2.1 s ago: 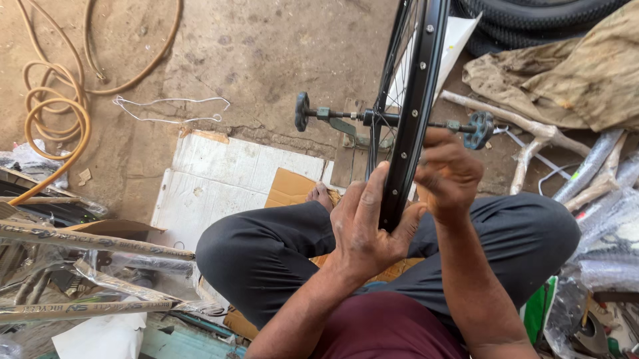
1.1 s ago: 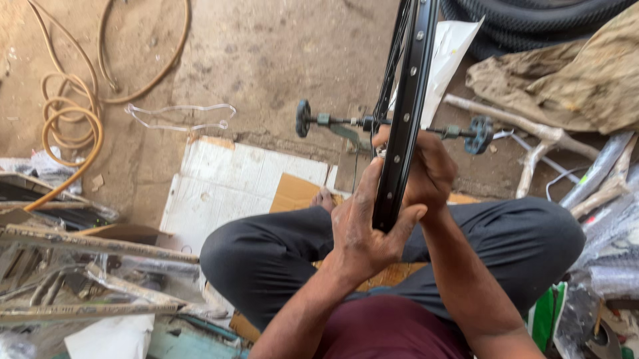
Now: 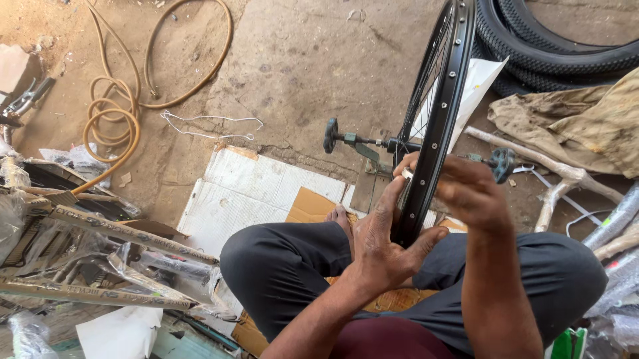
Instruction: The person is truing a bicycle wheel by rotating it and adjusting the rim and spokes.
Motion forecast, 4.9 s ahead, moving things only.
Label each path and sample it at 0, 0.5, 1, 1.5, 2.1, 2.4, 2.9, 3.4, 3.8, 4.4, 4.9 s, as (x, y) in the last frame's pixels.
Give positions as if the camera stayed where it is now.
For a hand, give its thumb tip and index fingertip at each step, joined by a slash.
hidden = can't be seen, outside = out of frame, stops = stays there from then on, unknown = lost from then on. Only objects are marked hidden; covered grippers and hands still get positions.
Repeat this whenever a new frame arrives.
left hand: (445, 233)/(399, 175) (444, 231)/(401, 178) (443, 228)/(416, 180) (441, 228)/(404, 179) (442, 235)/(406, 178) (448, 248)/(406, 179) (448, 245)/(404, 181) (448, 225)/(407, 173) (446, 227)/(402, 174) (454, 245)/(409, 183) (451, 236)/(406, 173)
right hand: (436, 190)/(417, 163) (408, 185)/(418, 171) (436, 169)/(439, 163) (427, 188)/(420, 160) (425, 193)/(418, 165) (417, 196)/(429, 161) (398, 172)/(425, 180) (422, 187)/(429, 179) (436, 175)/(412, 159) (416, 197)/(419, 181) (420, 189)/(422, 162)

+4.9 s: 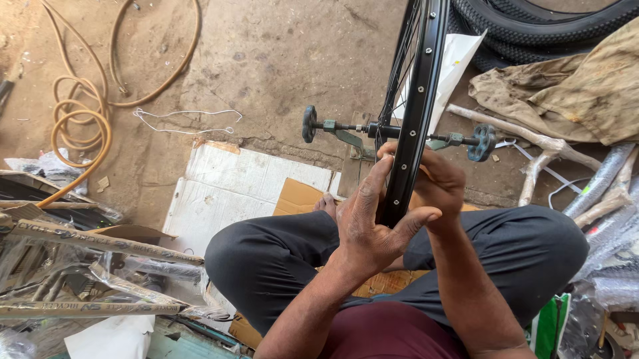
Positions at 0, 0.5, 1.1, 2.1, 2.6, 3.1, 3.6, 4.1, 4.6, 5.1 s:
small metal spoke wrench: hidden hidden (386, 163) hidden hidden hidden hidden (393, 163) (395, 161) (394, 150)
left hand: (436, 219)/(387, 159) (434, 227)/(393, 174) (431, 217)/(387, 171) (438, 225)/(391, 162) (436, 229)/(389, 168) (423, 227)/(380, 166) (428, 225)/(387, 167) (425, 230)/(378, 176) (430, 207)/(387, 161) (431, 201)/(391, 153)
right hand: (403, 174)/(403, 145) (401, 189)/(391, 155) (388, 191)/(391, 170) (393, 172)/(411, 142) (406, 193)/(407, 179) (393, 175)/(408, 146) (398, 179)/(402, 143) (382, 162)/(391, 144) (417, 198)/(417, 184) (399, 169)/(405, 149)

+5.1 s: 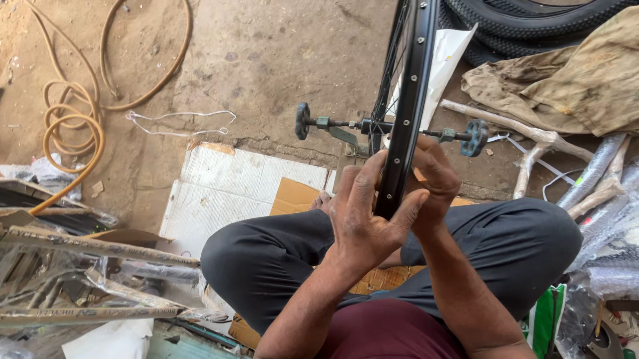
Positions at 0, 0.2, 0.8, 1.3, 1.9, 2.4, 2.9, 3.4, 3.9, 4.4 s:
small metal spoke wrench: (386, 146) (385, 142) hidden hidden (389, 160) (389, 151) hidden hidden hidden hidden
left hand: (424, 195)/(383, 149) (425, 195)/(377, 145) (424, 202)/(376, 152) (427, 209)/(380, 152) (427, 207)/(387, 162) (426, 199)/(385, 155) (414, 198)/(379, 154) (430, 211)/(381, 152) (428, 217)/(379, 166) (429, 214)/(382, 158)
right hand: (392, 165)/(397, 145) (406, 186)/(398, 149) (402, 163)/(398, 139) (407, 174)/(405, 151) (413, 204)/(403, 179) (395, 176)/(406, 161) (415, 161)/(404, 146) (393, 163)/(404, 153) (376, 159)/(382, 143) (395, 182)/(404, 164)

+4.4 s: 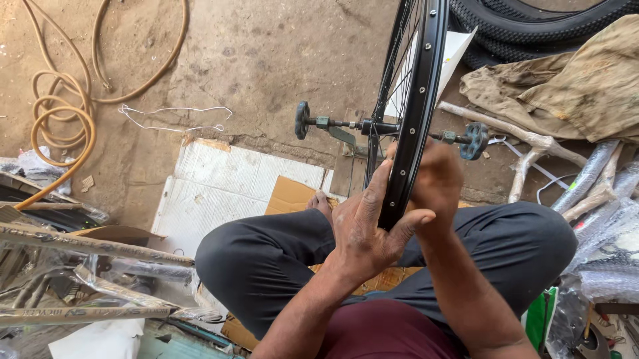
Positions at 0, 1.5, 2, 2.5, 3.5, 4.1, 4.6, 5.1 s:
left hand: (429, 217)/(384, 160) (426, 206)/(385, 158) (425, 176)/(396, 116) (431, 172)/(400, 110) (426, 186)/(387, 118) (430, 187)/(390, 115) (430, 193)/(384, 119) (422, 193)/(382, 121)
right hand: (396, 184)/(405, 167) (386, 175)/(396, 165) (404, 136)/(407, 123) (424, 134)/(426, 121) (410, 148)/(393, 125) (403, 145)/(414, 116) (414, 167)/(392, 154) (382, 163)/(386, 139)

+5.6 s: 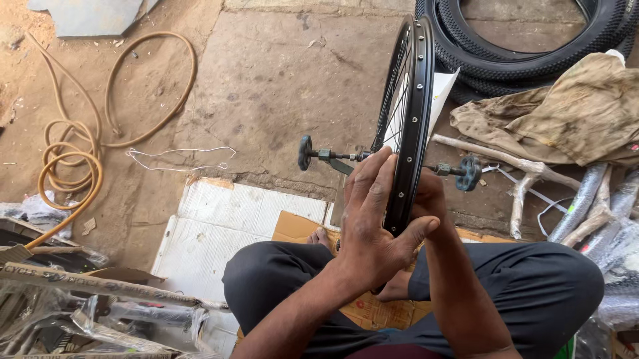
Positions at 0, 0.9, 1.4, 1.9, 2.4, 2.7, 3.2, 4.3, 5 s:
left hand: (435, 223)/(390, 158) (433, 219)/(389, 155) (431, 224)/(389, 164) (434, 229)/(391, 160) (425, 228)/(387, 158) (431, 238)/(388, 165) (433, 228)/(392, 163) (434, 233)/(387, 164) (432, 221)/(389, 162)
right hand: (396, 194)/(390, 176) (388, 204)/(397, 162) (396, 183)/(399, 181) (415, 169)/(416, 166) (410, 178)/(389, 157) (415, 212)/(386, 178) (400, 192)/(400, 164) (387, 182)/(400, 179) (413, 174)/(416, 161)

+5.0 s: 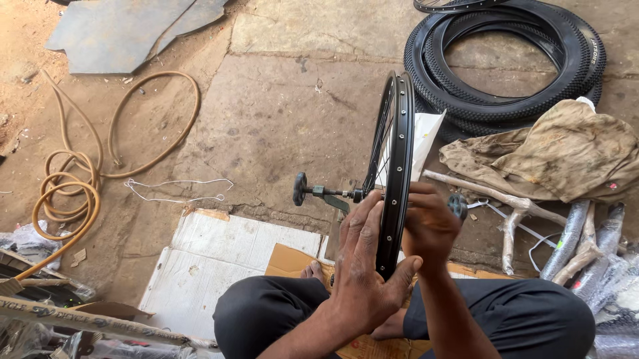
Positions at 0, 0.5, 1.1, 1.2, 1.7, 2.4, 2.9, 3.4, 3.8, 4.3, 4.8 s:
black spoked bicycle wheel: (392, 174) (391, 174) (392, 173) (393, 173) (392, 175) (391, 177) (392, 177) (394, 170) (377, 180) (392, 172) (393, 177)
small metal spoke wrench: hidden (378, 192) hidden hidden hidden (379, 221) hidden hidden hidden hidden hidden
left hand: (420, 258)/(378, 200) (417, 257)/(374, 197) (419, 265)/(376, 202) (420, 263)/(377, 204) (418, 265)/(369, 207) (416, 275)/(368, 215) (418, 270)/(382, 211) (424, 262)/(386, 209) (434, 264)/(386, 209) (433, 281)/(381, 211) (424, 281)/(376, 216)
right hand: (401, 211)/(404, 199) (396, 210)/(392, 188) (403, 226)/(395, 210) (401, 229)/(399, 199) (395, 228)/(402, 204) (381, 214)/(394, 212) (404, 251)/(400, 230) (423, 217)/(419, 205) (414, 210)/(417, 199) (411, 243)/(404, 234) (380, 235)/(379, 224)

